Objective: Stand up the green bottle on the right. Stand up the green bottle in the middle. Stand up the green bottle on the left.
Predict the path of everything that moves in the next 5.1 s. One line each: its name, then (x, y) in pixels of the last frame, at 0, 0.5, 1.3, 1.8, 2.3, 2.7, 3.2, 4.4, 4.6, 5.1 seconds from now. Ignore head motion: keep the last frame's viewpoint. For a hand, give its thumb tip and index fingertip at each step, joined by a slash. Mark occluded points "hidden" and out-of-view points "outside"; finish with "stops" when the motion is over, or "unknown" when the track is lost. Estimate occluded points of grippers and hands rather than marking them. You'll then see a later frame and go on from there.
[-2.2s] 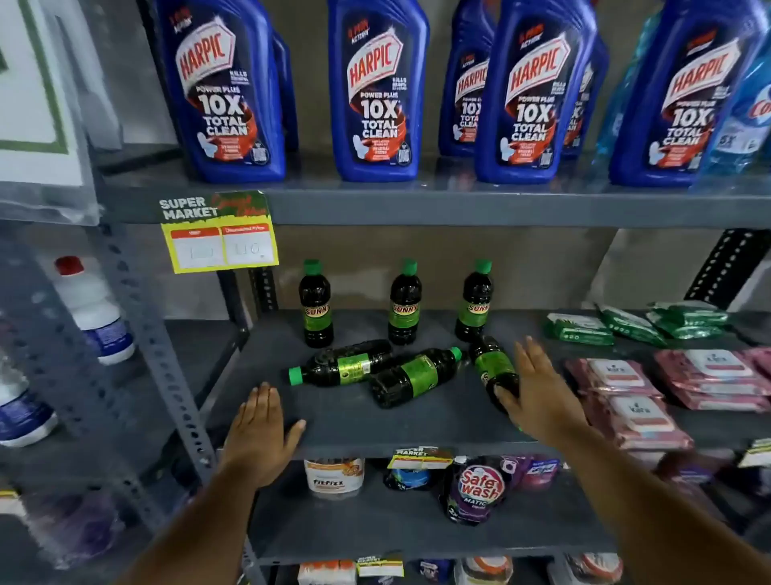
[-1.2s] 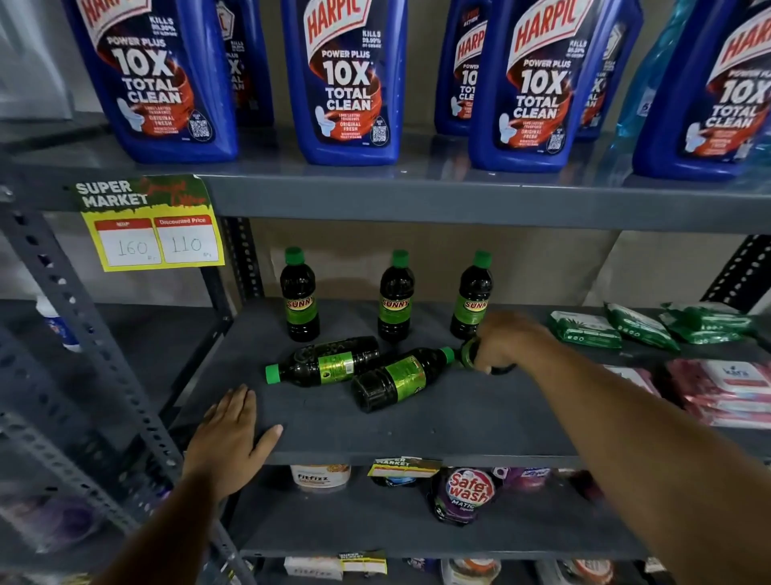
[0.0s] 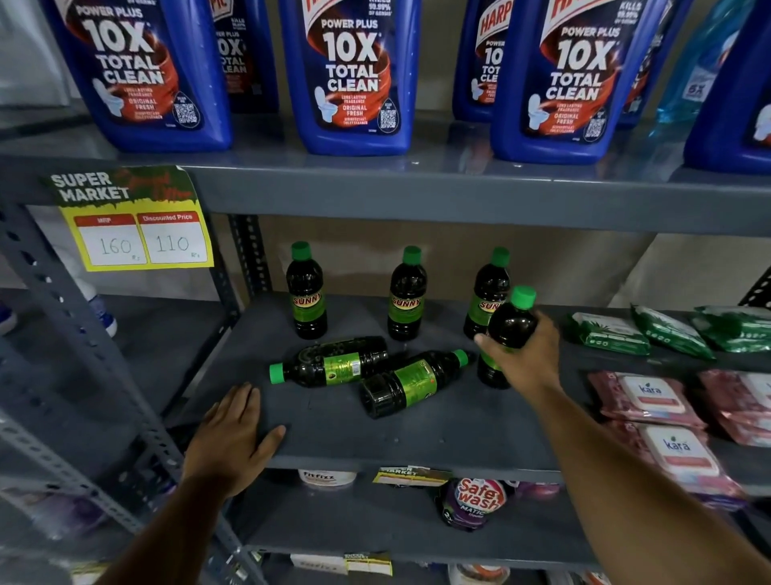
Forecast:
dark bottle with green cap and label: (413, 382) (413, 382) (413, 382) (414, 380) (419, 337) (418, 341) stops
dark bottle with green cap and label: (333, 364) (333, 364) (333, 364) (333, 364) (333, 364) (333, 364) (333, 364) (333, 364) (333, 364) (301, 326)
right hand: (481, 340)/(515, 320) (487, 362)/(519, 334) (423, 371)/(459, 366) (413, 360)/(431, 361) (401, 353)/(440, 315) (419, 386)/(435, 322) (396, 377)/(430, 337) (353, 379)/(332, 332) (345, 362)/(331, 330) (297, 353)/(306, 324)

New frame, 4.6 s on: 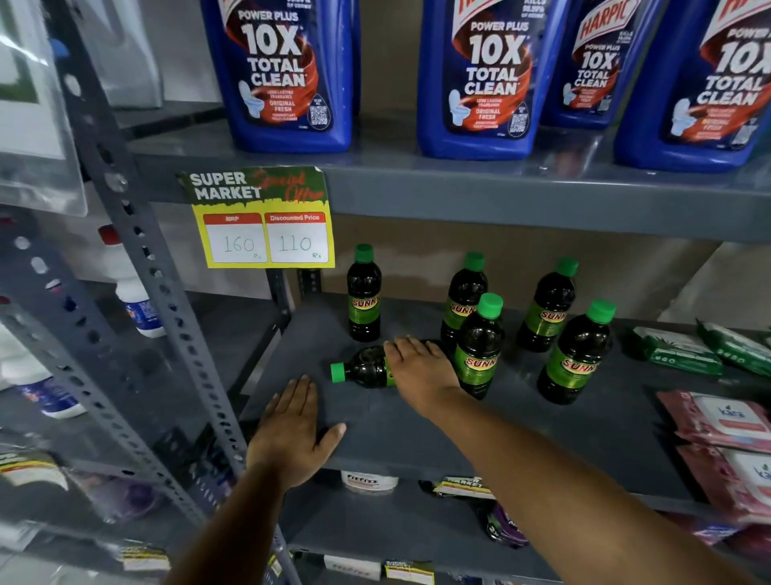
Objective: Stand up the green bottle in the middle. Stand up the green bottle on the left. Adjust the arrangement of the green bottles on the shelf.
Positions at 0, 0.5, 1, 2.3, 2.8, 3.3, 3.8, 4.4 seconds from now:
dark bottle with green cap and label: (576, 355) (576, 355) (576, 355) (576, 355) (580, 361) (599, 400) stops
dark bottle with green cap and label: (377, 367) (362, 329) (366, 340) (359, 338) stops
right hand: (405, 367)/(391, 334) (361, 356)/(369, 327) (349, 370)/(375, 331) (554, 384)/(607, 371) (548, 393)/(580, 371) (559, 440)/(593, 408) (549, 446)/(603, 418) (459, 393)/(480, 359)

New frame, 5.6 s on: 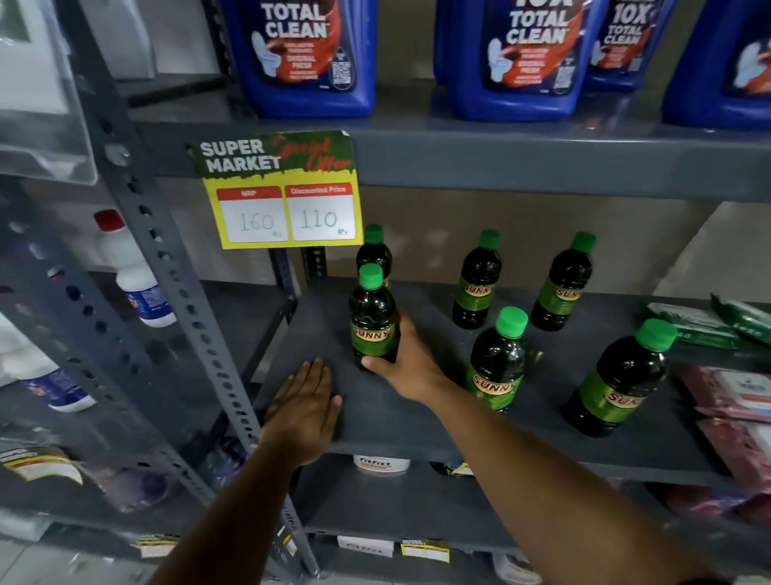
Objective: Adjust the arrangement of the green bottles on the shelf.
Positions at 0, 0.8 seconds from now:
dark bottle with green cap and label: (373, 320) (367, 370)
right hand: (364, 362)/(385, 314) (367, 411)/(376, 370)

